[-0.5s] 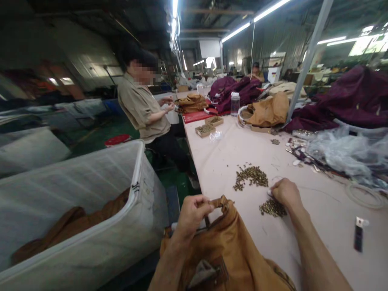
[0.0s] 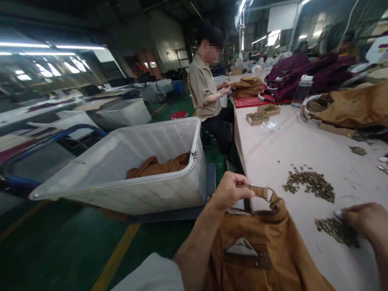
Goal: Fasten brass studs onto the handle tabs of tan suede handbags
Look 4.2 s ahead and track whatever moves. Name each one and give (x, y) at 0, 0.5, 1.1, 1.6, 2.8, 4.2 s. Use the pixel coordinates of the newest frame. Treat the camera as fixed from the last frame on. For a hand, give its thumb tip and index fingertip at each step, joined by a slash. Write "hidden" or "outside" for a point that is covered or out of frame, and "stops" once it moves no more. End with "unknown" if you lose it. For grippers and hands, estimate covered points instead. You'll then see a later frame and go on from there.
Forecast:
tan suede handbag with white-wrapped handle: (267, 255) (255, 219) (255, 200) (245, 198) (225, 241) (230, 249)
left hand: (256, 196)/(252, 195) (245, 191)/(242, 190) (236, 186)/(235, 179) (229, 188)/(229, 178) (237, 202)/(238, 193) (246, 205)/(244, 197)

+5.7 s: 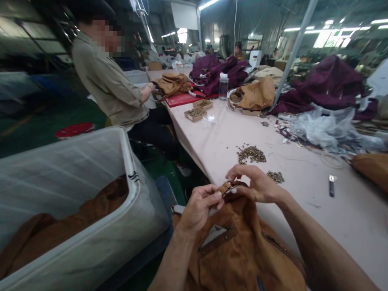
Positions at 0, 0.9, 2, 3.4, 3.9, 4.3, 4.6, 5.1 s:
tan suede handbag with white-wrapped handle: (236, 251) (230, 258) (228, 275) (224, 279) (225, 275) (223, 264) (221, 284) (229, 280)
left hand: (222, 194)/(223, 198) (228, 197)/(229, 195) (229, 206)/(227, 206) (225, 212)/(217, 205) (203, 213)/(206, 198) (180, 203)/(184, 203) (213, 215)/(217, 212) (208, 224)/(213, 223)
right hand: (240, 187)/(234, 179) (281, 174)/(282, 176) (231, 201)/(224, 204) (230, 208)/(225, 203) (234, 204)/(231, 193) unknown

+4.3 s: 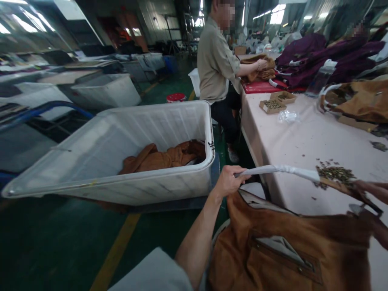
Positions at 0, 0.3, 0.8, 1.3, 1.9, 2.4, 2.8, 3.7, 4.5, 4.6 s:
tan suede handbag with white-wrapped handle: (285, 255) (293, 272) (304, 277) (303, 275) (342, 268) (370, 262) (342, 251) (309, 251) (306, 260) (304, 259)
left hand: (252, 177)/(253, 179) (298, 208)/(298, 207) (301, 215)/(296, 215) (292, 205)/(288, 210) (311, 199)/(307, 211) (309, 188)/(304, 200) (305, 196)/(299, 209) (289, 192)/(284, 200) (283, 184)/(275, 186) (282, 185)/(275, 185)

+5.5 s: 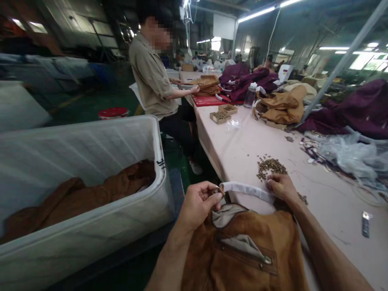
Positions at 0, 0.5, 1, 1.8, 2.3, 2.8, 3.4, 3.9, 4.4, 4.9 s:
tan suede handbag with white-wrapped handle: (246, 255) (241, 253) (240, 253) (241, 262) (236, 275) (238, 284) (240, 284) (240, 287) (241, 290) (235, 286)
left hand: (226, 194)/(222, 194) (223, 194)/(219, 193) (222, 194)/(219, 194) (217, 198)/(218, 197) (221, 205)/(219, 206) (227, 212)/(227, 206) (233, 216)/(234, 211) (235, 221)/(237, 215) (237, 220)/(240, 216) (237, 217)/(241, 222)
right hand: (269, 182)/(266, 184) (266, 182)/(263, 180) (263, 183)/(260, 181) (265, 190)/(264, 191) (267, 188)/(266, 185) (243, 215)/(236, 211) (244, 216)/(241, 216) (247, 213)/(251, 210) (246, 216)/(244, 216) (251, 219)/(243, 222)

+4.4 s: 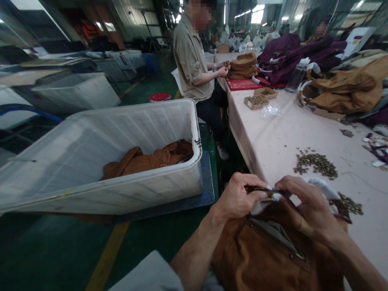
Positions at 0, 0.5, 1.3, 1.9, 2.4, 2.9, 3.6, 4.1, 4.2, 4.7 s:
tan suede handbag with white-wrapped handle: (270, 255) (265, 249) (278, 226) (274, 223) (268, 240) (266, 243) (265, 246) (266, 251) (268, 254) (272, 258)
left hand: (271, 198)/(274, 195) (275, 194)/(275, 201) (267, 180)/(262, 181) (264, 177)/(261, 179) (262, 188)/(261, 184) (270, 194)/(271, 194) (269, 191)/(270, 192) (272, 197)/(276, 198) (275, 198)/(279, 198) (278, 201)/(279, 198)
right hand: (282, 197)/(278, 197) (287, 201)/(280, 200) (372, 195)/(369, 195) (362, 198)/(360, 201) (350, 195)/(356, 196) (281, 193)/(274, 188) (281, 196)/(270, 191) (283, 197)/(284, 195) (285, 199)/(287, 195) (286, 202)/(282, 192)

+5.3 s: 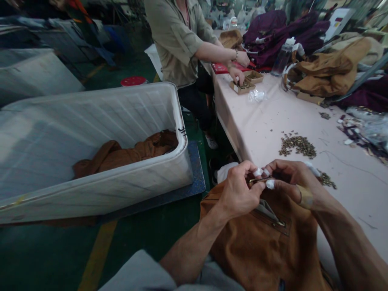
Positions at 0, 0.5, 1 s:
tan suede handbag with white-wrapped handle: (267, 241) (263, 225) (262, 216)
left hand: (266, 185)/(260, 180) (252, 172)/(246, 165) (235, 156)/(230, 147)
right hand: (268, 185)/(265, 176) (319, 153)/(314, 146) (319, 179)/(316, 178)

